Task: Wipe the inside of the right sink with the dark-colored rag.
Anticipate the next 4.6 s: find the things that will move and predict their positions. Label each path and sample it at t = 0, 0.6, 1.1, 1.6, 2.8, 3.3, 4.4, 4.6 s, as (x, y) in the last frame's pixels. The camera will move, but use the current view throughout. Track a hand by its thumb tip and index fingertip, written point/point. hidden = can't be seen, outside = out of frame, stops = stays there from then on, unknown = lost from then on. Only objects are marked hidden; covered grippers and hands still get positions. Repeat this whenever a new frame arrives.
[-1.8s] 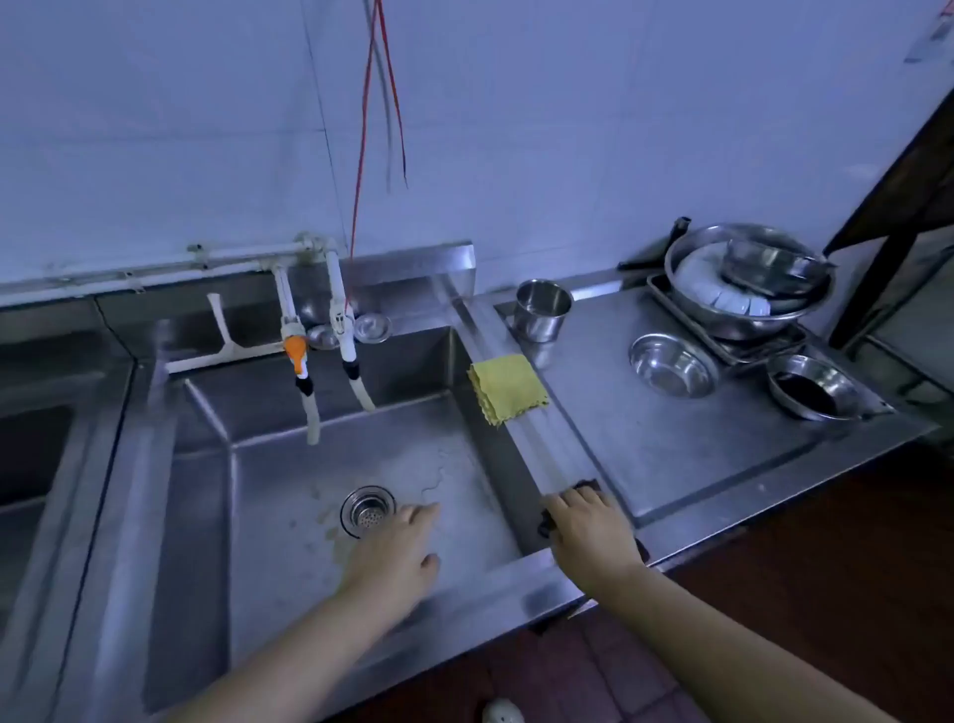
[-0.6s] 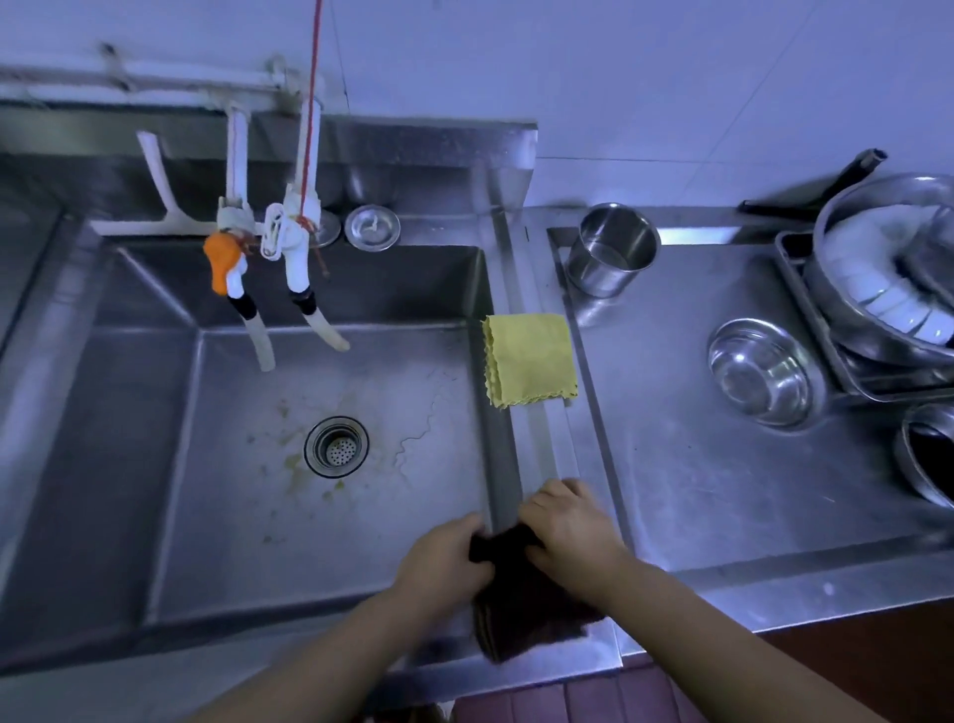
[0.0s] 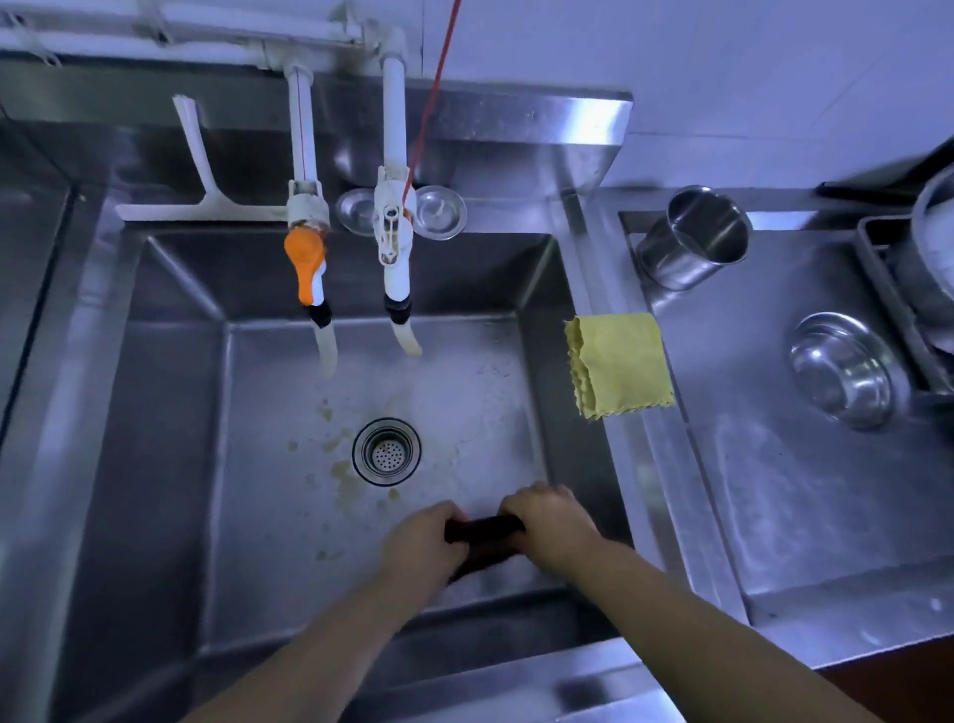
dark brown rag: (484, 540) (490, 527) (504, 456) (493, 379) (471, 379) (478, 470) (417, 387) (432, 421)
left hand: (460, 545)/(469, 532) (426, 534)/(439, 524) (392, 559)/(415, 502) (414, 498)/(427, 483) (411, 500)/(434, 454) (396, 524)/(390, 456) (323, 548)/(292, 461) (323, 547)/(291, 460)
right hand: (511, 521)/(501, 513) (507, 556)/(502, 536) (488, 488)/(508, 444) (470, 403)/(494, 368) (447, 397)/(448, 360) (458, 503)/(454, 458) (395, 411)/(396, 375) (415, 448)/(410, 415)

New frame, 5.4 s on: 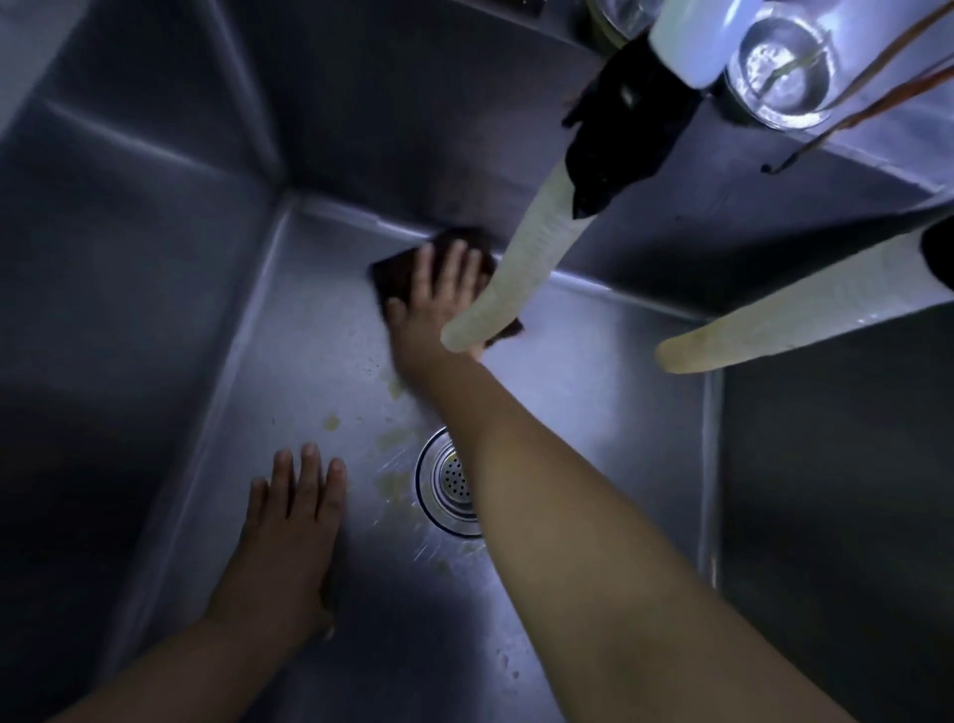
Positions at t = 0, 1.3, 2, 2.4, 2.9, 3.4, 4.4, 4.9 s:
dark brown rag: (444, 291) (420, 373) (449, 639) (408, 293) (309, 466) (340, 436) (278, 631) (279, 606)
left hand: (339, 611)/(325, 456) (331, 599)/(320, 450) (204, 658)/(206, 546) (215, 615)/(210, 522) (186, 601)/(159, 561) (180, 587)/(173, 551) (146, 608)/(171, 601) (319, 662)/(356, 558)
right hand: (396, 301)/(433, 246) (377, 401)/(394, 340) outside/(375, 642) (362, 331)/(369, 260) (267, 538)/(246, 455) (318, 497)/(284, 427) (379, 701)/(322, 618) (600, 674)/(577, 594)

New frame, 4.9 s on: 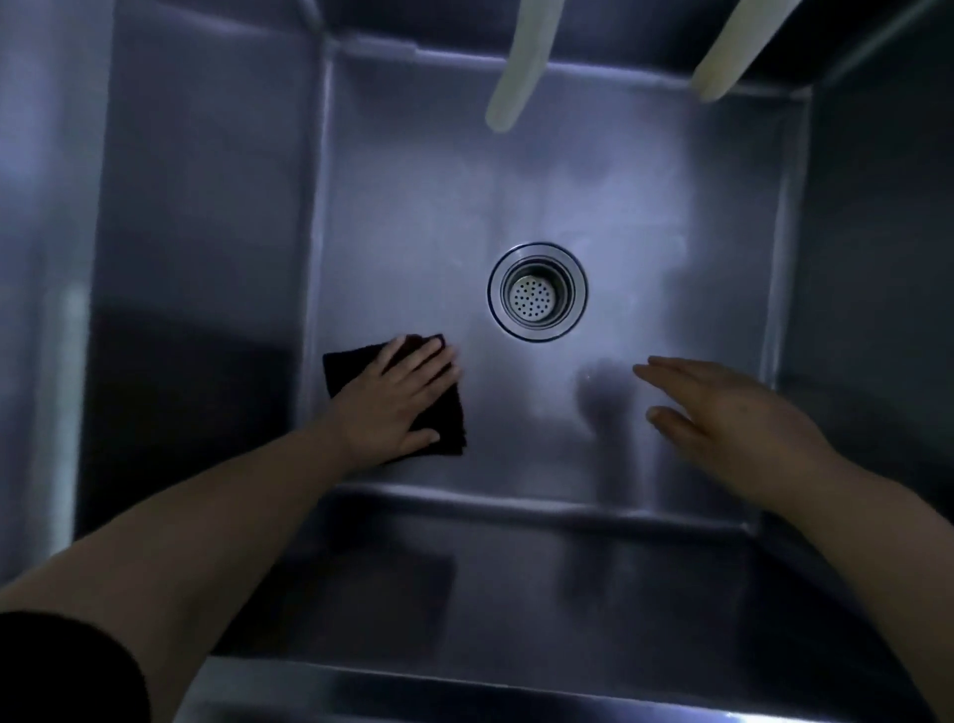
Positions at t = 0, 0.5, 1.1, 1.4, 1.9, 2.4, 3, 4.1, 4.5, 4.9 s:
dark brown rag: (396, 397) (366, 384) (606, 467) (676, 476) (468, 391) (669, 299) (533, 166) (570, 326) (553, 323) (488, 277)
left hand: (432, 432)/(448, 364) (410, 425)/(411, 358) (642, 517)/(677, 491) (702, 517)/(743, 490) (477, 413)/(479, 366) (695, 357)/(675, 278) (548, 205)/(536, 133) (563, 359)/(552, 284) (469, 394)/(422, 271) (453, 414)/(423, 275)
right hand: (649, 412)/(631, 361) (673, 381)/(667, 349) (765, 311)/(754, 288) (761, 315)/(752, 290) (720, 355)/(726, 333) (729, 344)/(740, 331) (727, 343)/(742, 337) (659, 382)/(657, 341) (513, 370)/(509, 317) (471, 313)/(463, 264)

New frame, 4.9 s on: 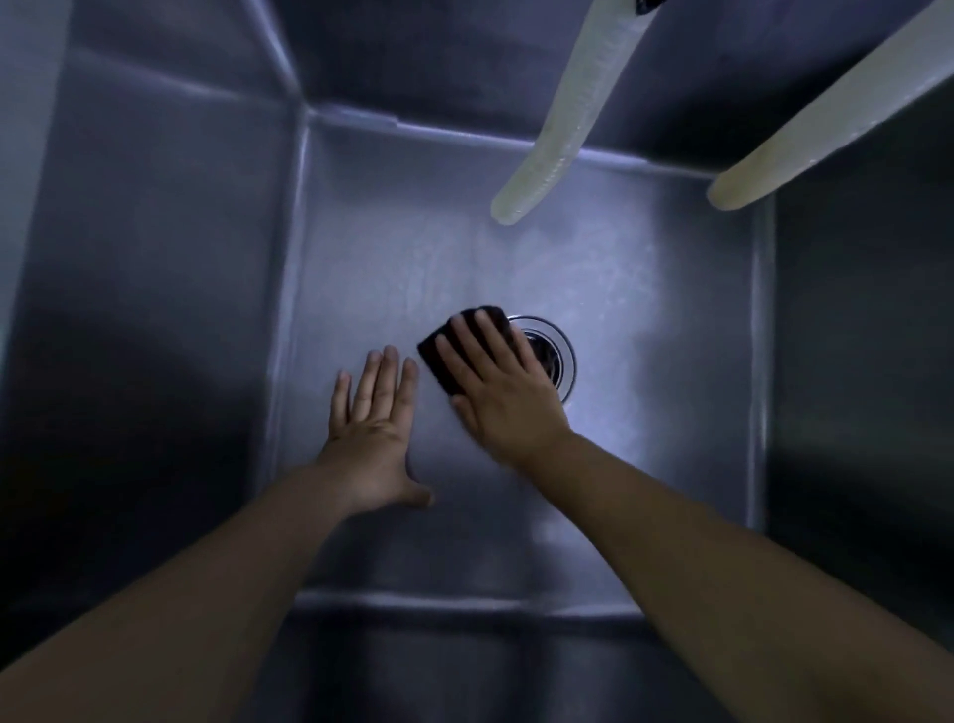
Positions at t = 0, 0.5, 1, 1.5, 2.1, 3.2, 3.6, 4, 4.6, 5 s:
dark brown rag: (474, 352) (594, 407) (531, 355) (520, 362) (524, 363) (605, 427) (542, 445) (564, 225) (712, 274) (677, 221)
left hand: (439, 505)/(405, 352) (437, 503)/(406, 353) (458, 486)/(494, 361) (457, 492)/(490, 356) (457, 492)/(493, 359) (458, 497)/(496, 353) (462, 498)/(498, 351) (459, 497)/(496, 350) (456, 492)/(462, 357) (425, 504)/(383, 358)
right hand: (456, 391)/(448, 338) (577, 440)/(575, 390) (513, 376)/(529, 364) (505, 387)/(504, 379) (521, 392)/(517, 394) (595, 458)/(591, 413) (553, 487)/(532, 444) (538, 259)/(541, 209) (683, 306)/(700, 252) (625, 216)/(688, 188)

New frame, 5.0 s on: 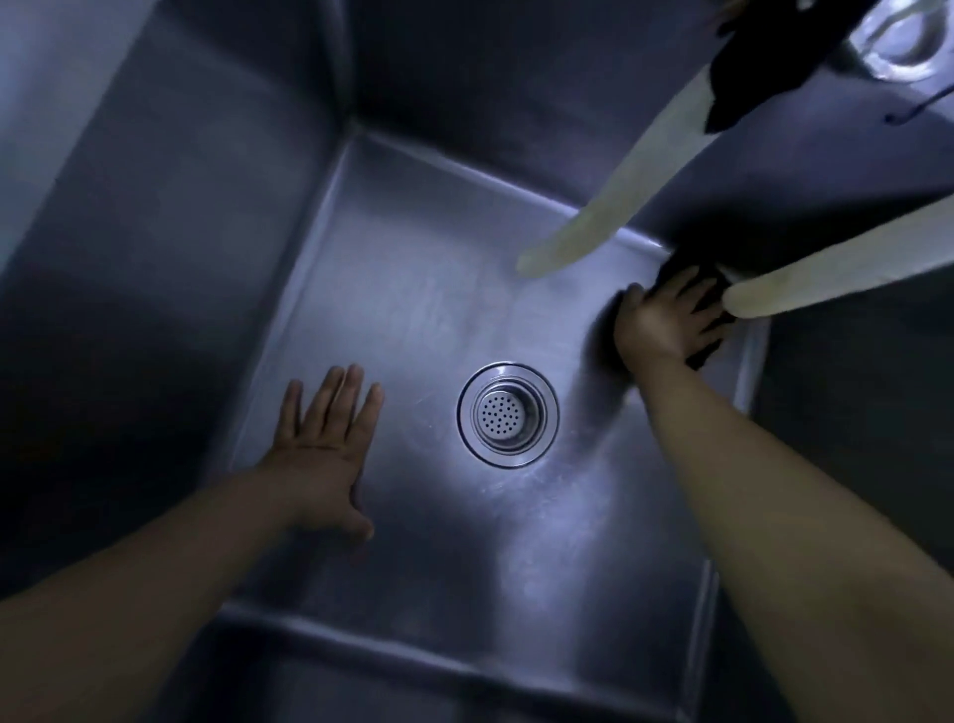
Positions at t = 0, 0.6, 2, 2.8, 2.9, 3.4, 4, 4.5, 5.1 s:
dark brown rag: (678, 309) (360, 212) (367, 307) (382, 418) (340, 463) (433, 432) (407, 578) (492, 640) (678, 393)
left hand: (377, 536)/(371, 377) (366, 529)/(368, 375) (271, 532)/(266, 433) (205, 453)/(223, 436) (199, 453)/(214, 437) (218, 462)/(235, 442) (271, 501)/(296, 466) (357, 563)/(413, 505) (425, 503)/(462, 431)
right hand: (631, 293)/(694, 280) (313, 241)/(322, 177) (326, 353)/(331, 286) (342, 470)/(344, 403) (307, 534)/(297, 465) (422, 475)/(409, 429) (417, 612)/(372, 592) (505, 670)/(458, 659) (652, 418)/(673, 369)

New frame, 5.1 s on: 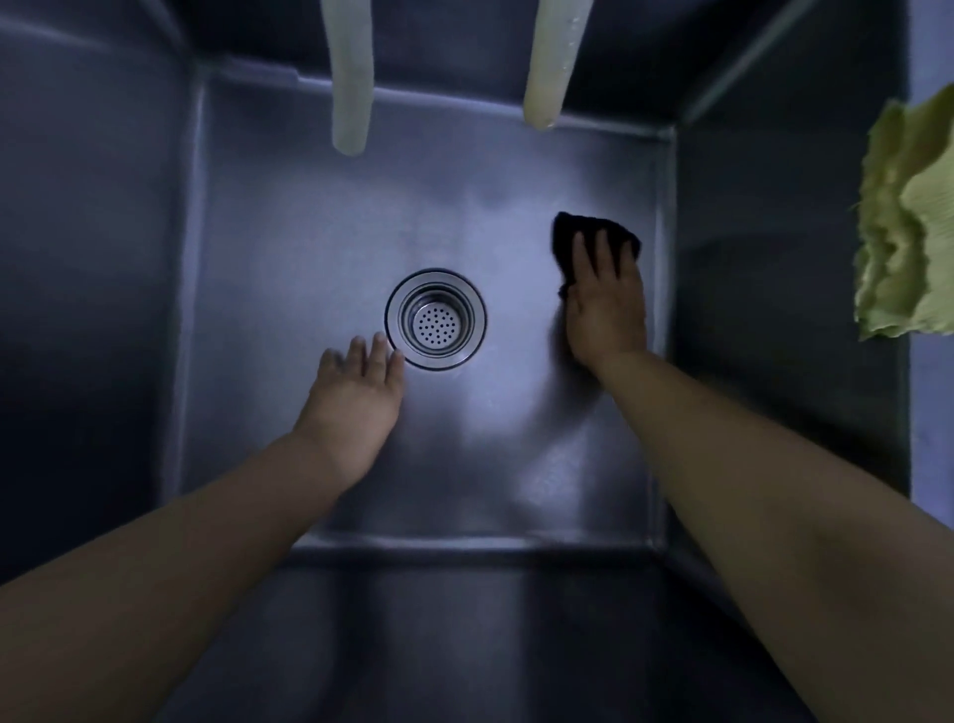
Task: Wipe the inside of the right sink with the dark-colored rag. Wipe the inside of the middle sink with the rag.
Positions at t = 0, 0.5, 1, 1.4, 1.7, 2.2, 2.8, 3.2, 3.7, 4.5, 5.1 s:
dark brown rag: (595, 255) (509, 397) (610, 407) (554, 425) (625, 450) (534, 415) (584, 416) (636, 484) (430, 471) outside hidden
left hand: (374, 412)/(392, 341) (376, 409)/(395, 343) (376, 418)/(395, 345) (382, 420)/(397, 345) (384, 420)/(399, 346) (388, 428)/(400, 343) (590, 446)/(603, 375) (636, 535)/(672, 473) (387, 536)/(444, 468) outside/(112, 666) unknown
right hand: (576, 286)/(585, 232) (482, 451)/(480, 386) (545, 433)/(604, 385) (489, 429)/(555, 400) (543, 427)/(623, 430) (490, 468)/(517, 395) (710, 395)/(684, 369) (726, 376)/(710, 363) (691, 395)/(684, 394) outside/(161, 719) unknown

